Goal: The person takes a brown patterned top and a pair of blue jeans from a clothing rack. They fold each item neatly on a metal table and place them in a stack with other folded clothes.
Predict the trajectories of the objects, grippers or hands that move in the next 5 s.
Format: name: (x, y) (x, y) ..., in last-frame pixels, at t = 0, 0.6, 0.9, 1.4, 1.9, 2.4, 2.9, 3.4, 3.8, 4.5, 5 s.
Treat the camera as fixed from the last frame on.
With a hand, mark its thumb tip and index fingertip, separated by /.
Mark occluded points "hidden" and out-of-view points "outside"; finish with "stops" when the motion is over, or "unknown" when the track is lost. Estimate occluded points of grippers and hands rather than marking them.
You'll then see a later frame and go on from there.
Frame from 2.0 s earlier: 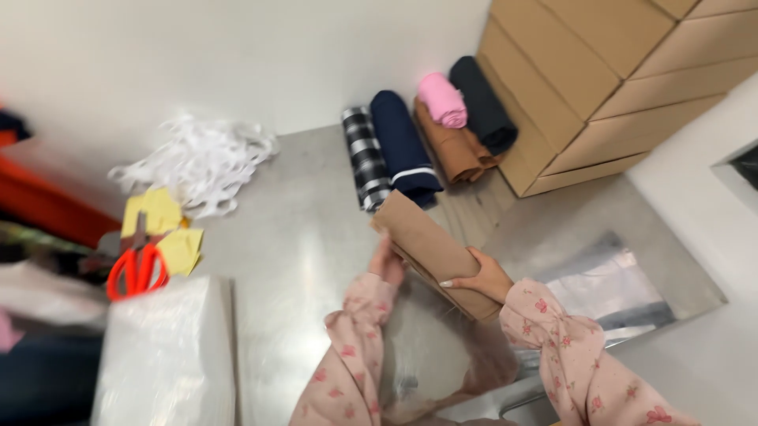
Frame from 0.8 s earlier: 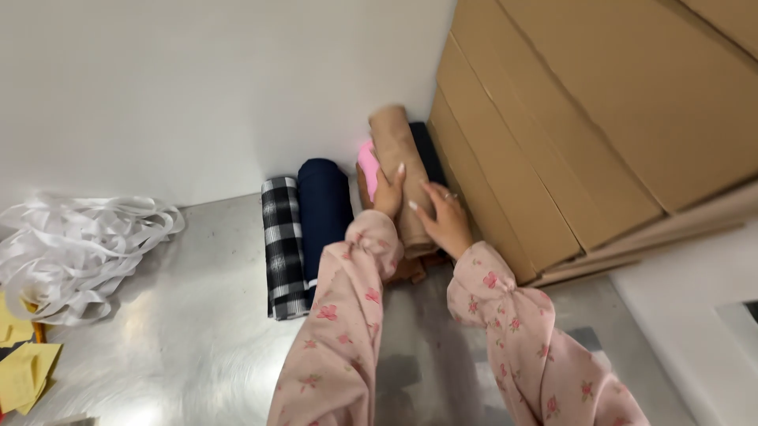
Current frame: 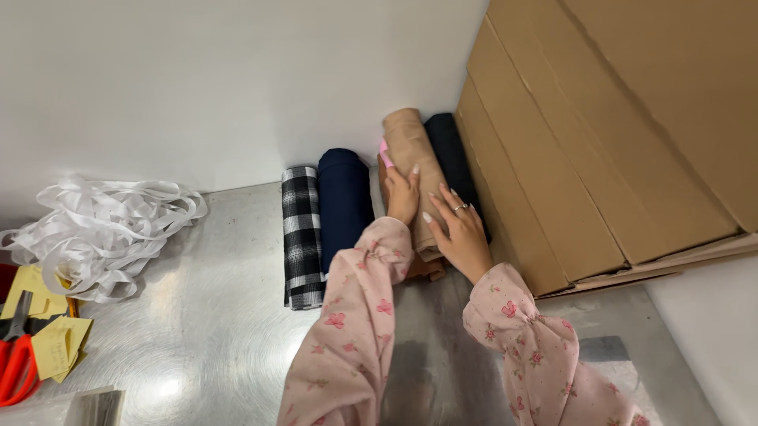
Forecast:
rolled tan garment: (417, 180) (421, 194) (419, 191) (420, 195) (418, 206) (418, 206) (418, 206) (418, 206) hidden hidden hidden
left hand: (414, 158)/(394, 156) (433, 160)/(426, 144) (435, 160)/(429, 141) (426, 163)/(423, 145) (361, 295)/(372, 284) outside outside outside unknown
right hand: (426, 219)/(429, 196) (425, 222)/(423, 196) (423, 228)/(420, 202) (435, 246)/(430, 228) (506, 355)/(493, 332) outside outside outside outside outside outside

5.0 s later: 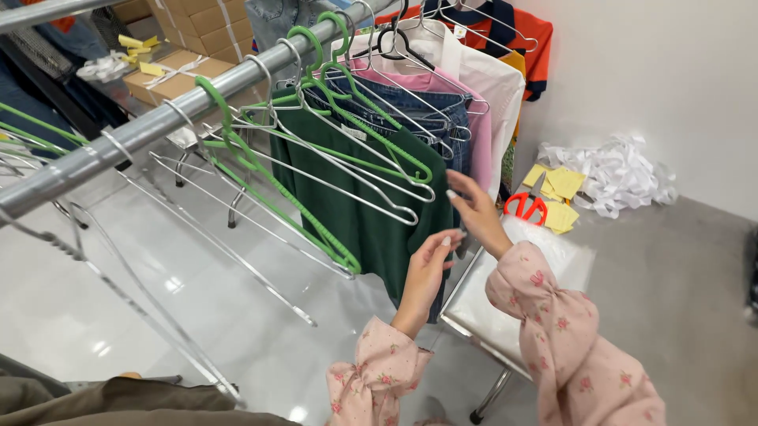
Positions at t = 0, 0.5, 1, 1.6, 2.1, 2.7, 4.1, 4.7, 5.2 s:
blue jeans: (450, 207) (435, 176) (443, 214) (454, 235) (435, 238) (426, 278) outside outside outside
left hand: (448, 240)/(460, 234) (457, 179)/(449, 170) (433, 176)/(452, 176) (442, 194)/(459, 206) (409, 202)/(413, 208) (359, 218)/(366, 208) (487, 405)/(483, 381) outside outside
right hand: (449, 193)/(446, 168) (447, 159)/(439, 145) (431, 176)/(430, 170) (446, 190)/(453, 191) (442, 179)/(451, 186) (431, 189)/(440, 197) outside outside outside

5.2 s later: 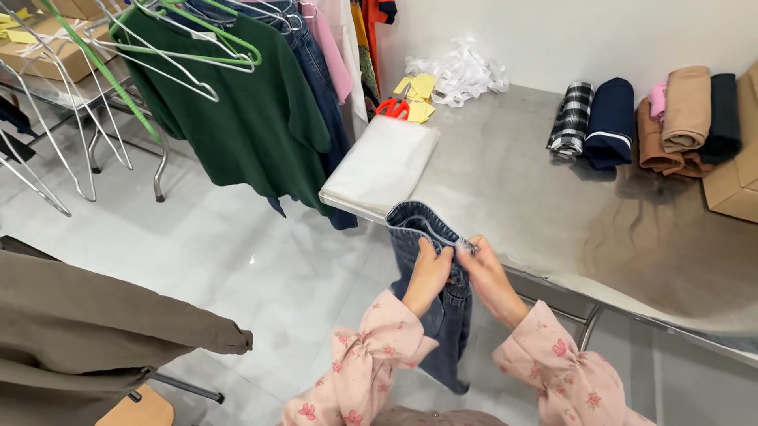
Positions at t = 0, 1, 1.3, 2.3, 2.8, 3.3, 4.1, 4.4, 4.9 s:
blue jeans: (436, 290) (444, 289) (436, 304) (490, 289) (501, 247) (508, 178) (492, 180) (486, 193) (484, 196)
left hand: (453, 247)/(423, 239) (446, 253)/(440, 247) (452, 256)/(443, 251) (479, 254)/(467, 249) (497, 215)/(498, 192) (506, 130)/(499, 121) (481, 108)/(490, 117) (496, 144)/(482, 140) (479, 175)/(472, 160)
right hand: (462, 249)/(468, 252) (451, 288)/(473, 257) (447, 284)/(473, 259) (523, 285)/(534, 248) (546, 216)/(551, 208) (543, 126)/(551, 114) (531, 161)/(527, 152) (527, 161)/(519, 155) (524, 151)/(513, 150)

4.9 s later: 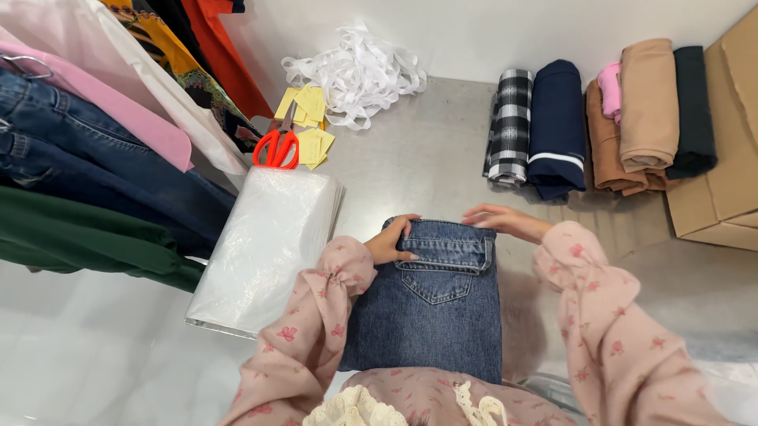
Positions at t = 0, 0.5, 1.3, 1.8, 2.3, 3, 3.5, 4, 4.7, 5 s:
blue jeans: (429, 298) (432, 300) (433, 291) (431, 300) (427, 306) (436, 284) (438, 261) (430, 265) (430, 270) (428, 271)
left hand: (418, 258)/(406, 234) (421, 257)/(405, 223) (408, 246)/(413, 222) (403, 271)/(414, 254) (404, 305)/(407, 284) (401, 260)/(411, 227) (405, 217)/(421, 182) (417, 236)/(423, 202) (396, 216)/(376, 215) (391, 234)/(378, 221)
right hand: (475, 226)/(460, 217) (445, 261)/(451, 222) (452, 254)/(453, 230) (468, 266)/(451, 247) (450, 303)/(447, 243) (453, 276)/(448, 236) (458, 241)/(451, 191) (456, 247)/(455, 207) (472, 245)/(512, 227) (455, 268)/(468, 209)

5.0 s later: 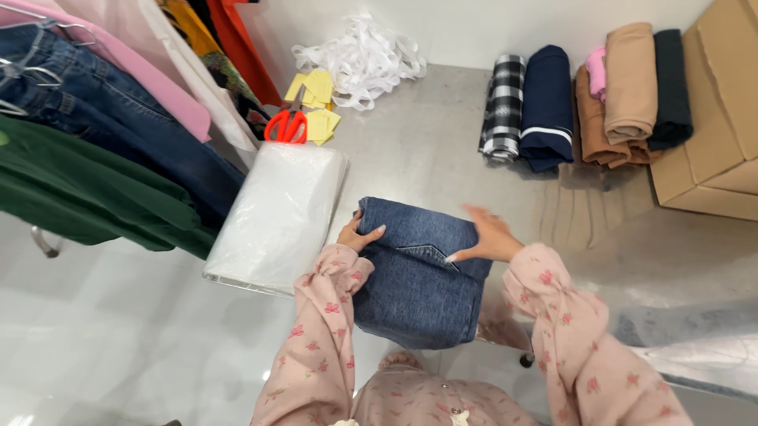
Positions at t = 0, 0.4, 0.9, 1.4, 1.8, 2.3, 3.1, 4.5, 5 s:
blue jeans: (420, 266) (417, 273) (411, 269) (420, 271) (425, 273) (431, 252) stops
left hand: (385, 229)/(372, 218) (385, 243)/(372, 231) (377, 267)/(337, 230) (401, 224)/(404, 216) (393, 244)/(399, 235) (404, 223)/(411, 213) (399, 225)/(403, 210) (398, 210)/(393, 209) (417, 215)/(405, 203)
right hand: (446, 261)/(461, 205) (425, 267)/(429, 217) (427, 267)/(419, 235) (434, 264)/(423, 242) (440, 280)/(433, 229) (447, 248)/(442, 211) (443, 255)/(437, 207) (438, 217)/(439, 214) (447, 256)/(446, 217)

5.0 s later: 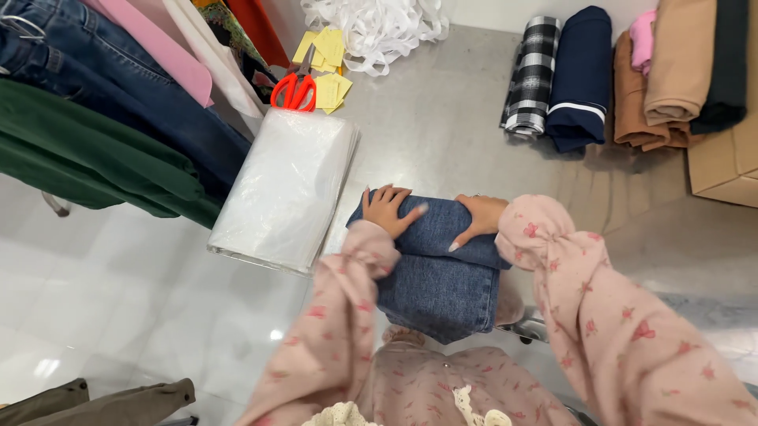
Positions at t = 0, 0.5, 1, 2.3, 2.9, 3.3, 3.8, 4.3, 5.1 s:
blue jeans: (436, 248) (444, 241) (453, 244) (446, 286) (439, 233) (436, 230) (420, 228) (416, 244) (452, 169)
left hand: (422, 206)/(409, 191) (412, 228)/(427, 185) (424, 211)/(436, 198) (415, 289)/(436, 256) (413, 237)/(435, 221) (428, 262)/(423, 229) (418, 261)/(409, 240) (415, 253)/(421, 264) (468, 178)/(424, 175)
right hand: (451, 252)/(453, 208) (463, 239)/(466, 205) (469, 252)/(471, 217) (467, 315)/(466, 255) (460, 255)/(460, 221) (453, 265)/(455, 228) (439, 250)/(444, 196) (430, 274)/(436, 219) (438, 196)/(463, 146)

